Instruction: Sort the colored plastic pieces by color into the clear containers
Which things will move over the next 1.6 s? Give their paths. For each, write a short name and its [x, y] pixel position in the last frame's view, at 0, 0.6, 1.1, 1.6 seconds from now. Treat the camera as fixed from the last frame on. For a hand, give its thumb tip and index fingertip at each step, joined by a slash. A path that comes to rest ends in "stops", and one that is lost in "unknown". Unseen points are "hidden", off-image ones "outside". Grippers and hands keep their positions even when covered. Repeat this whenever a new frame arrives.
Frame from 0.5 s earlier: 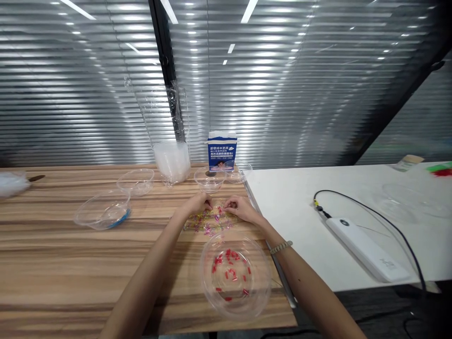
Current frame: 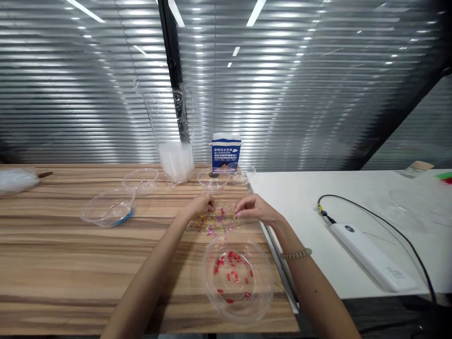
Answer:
small red plastic piece: [213, 208] [227, 208] [252, 290] [252, 290]
left hand: [209, 209]/[213, 211] [225, 210]/[228, 213] [226, 214]/[228, 215] [219, 208]/[225, 210]
right hand: [234, 218]/[234, 216] [224, 214]/[221, 215] [225, 210]/[224, 212] [233, 221]/[229, 220]

